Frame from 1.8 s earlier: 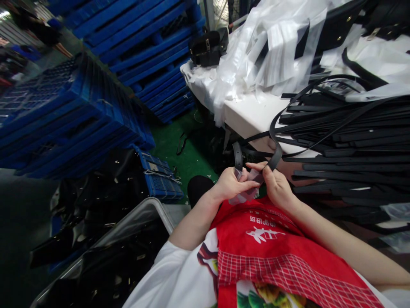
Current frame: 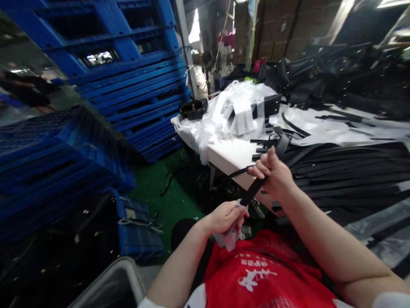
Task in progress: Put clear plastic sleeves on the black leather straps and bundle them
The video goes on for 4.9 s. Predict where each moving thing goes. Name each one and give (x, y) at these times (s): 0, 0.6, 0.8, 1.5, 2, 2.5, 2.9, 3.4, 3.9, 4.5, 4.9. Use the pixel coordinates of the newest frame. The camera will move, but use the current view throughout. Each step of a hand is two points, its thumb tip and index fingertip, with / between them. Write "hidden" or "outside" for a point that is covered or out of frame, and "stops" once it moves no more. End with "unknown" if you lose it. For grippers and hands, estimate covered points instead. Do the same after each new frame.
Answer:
black leather straps: (258, 183) (259, 181) (256, 187) (237, 185) (248, 181) (258, 179) (267, 164) (279, 185) (273, 175) (287, 121) (302, 126)
clear plastic sleeves: (231, 234) (237, 215) (246, 201) (226, 215) (232, 226) (239, 222) (247, 220) (268, 208) (265, 206) (257, 181) (272, 174)
left hand: (247, 207)/(248, 218) (251, 191)/(252, 204) (250, 196)/(247, 207) (232, 190)/(233, 201) (238, 193)/(241, 202) (247, 191)/(249, 201) (269, 148)/(272, 164) (270, 200)/(273, 204) (263, 157)/(284, 179) (297, 110)/(292, 136) (340, 82)/(323, 120)
right hand: (273, 148)/(271, 168) (270, 149)/(265, 169) (270, 150)/(268, 169) (250, 146)/(245, 160) (258, 146)/(250, 157) (277, 128)/(264, 142) (287, 96)/(265, 127) (298, 93)/(297, 108) (292, 90)/(275, 117) (309, 13)/(280, 65) unknown

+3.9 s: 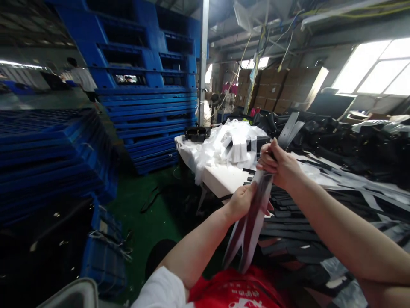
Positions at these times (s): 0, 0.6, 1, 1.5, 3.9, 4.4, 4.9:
black leather straps: (259, 195) (269, 158) (278, 162) (273, 185) hidden hidden hidden
clear plastic sleeves: (252, 222) (248, 197) (259, 192) (264, 204) hidden hidden hidden
left hand: (253, 180)/(268, 202) (275, 152)/(274, 168) (294, 143)/(292, 161) (301, 140)/(291, 159) unknown
right hand: (272, 140)/(263, 154) (278, 111)/(267, 126) (323, 65)/(308, 75) (338, 100)/(313, 100) (324, 289)/(317, 283) (303, 273)/(298, 277) (278, 245)/(274, 253)

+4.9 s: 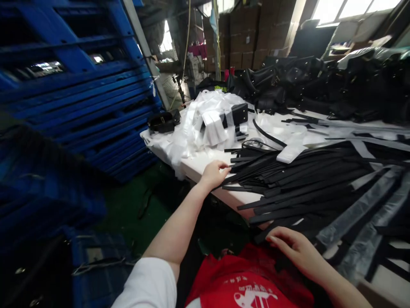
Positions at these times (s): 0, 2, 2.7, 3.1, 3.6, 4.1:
black leather straps: hidden (311, 201) (246, 193) (236, 199) (246, 203) (241, 207)
left hand: (230, 169)/(228, 167) (249, 156)/(239, 160) (208, 241)/(210, 245) (226, 219)/(230, 225) (217, 246)/(223, 254) (233, 226)/(245, 238)
right hand: (270, 238)/(267, 244) (294, 221)/(272, 221) (253, 178)/(243, 177) (235, 190)/(228, 187) (254, 180)/(249, 180) (245, 196)/(226, 200)

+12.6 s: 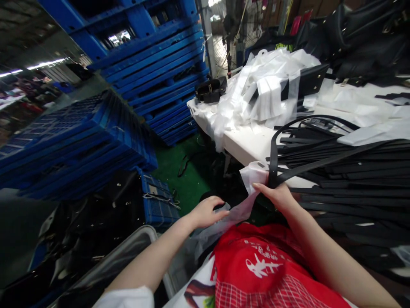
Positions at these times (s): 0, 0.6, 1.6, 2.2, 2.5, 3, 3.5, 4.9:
black leather straps: (274, 163) (286, 183) (291, 184) (288, 187) (292, 187) (295, 179) (299, 177) (275, 186)
clear plastic sleeves: (238, 210) (262, 197) (253, 208) (264, 214) (259, 210) (232, 211) (227, 214) (238, 216)
left hand: (227, 221)/(226, 209) (255, 163)/(263, 168) (251, 177)/(247, 181) (275, 218)/(269, 218) (269, 209)/(268, 211) (236, 218)/(237, 221) (231, 220)/(232, 222) (248, 218)/(245, 218)
right hand: (254, 184)/(256, 178) (266, 208)/(267, 183) (272, 194)/(270, 198) (267, 200)/(267, 200) (281, 194)/(272, 197) (283, 183)/(274, 185) (289, 176)/(282, 180) (266, 202)/(257, 193)

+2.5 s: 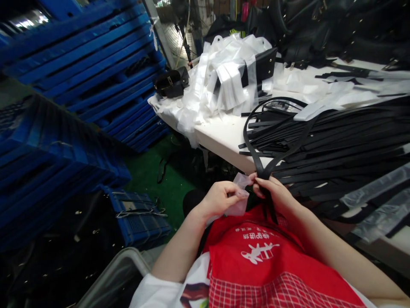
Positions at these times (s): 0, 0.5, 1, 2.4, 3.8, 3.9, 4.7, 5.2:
black leather straps: (263, 169) (264, 161) (267, 159) (249, 172) (264, 161) (263, 162) (251, 168) (261, 171)
clear plastic sleeves: (238, 198) (213, 208) (208, 212) (219, 211) (230, 209) (231, 208) (234, 204) (230, 212)
left hand: (247, 196)/(247, 198) (218, 214)/(220, 216) (213, 218)/(215, 218) (228, 210)/(227, 211) (239, 207)/(239, 210) (240, 207)/(240, 210) (238, 192)/(241, 196) (251, 195)/(246, 204)
right hand: (254, 178)/(248, 183) (255, 168)/(248, 171) (258, 160)/(254, 165) (243, 189)/(234, 182) (256, 171)/(252, 173) (254, 171)/(250, 174) (250, 182)/(238, 180) (252, 171)/(247, 174)

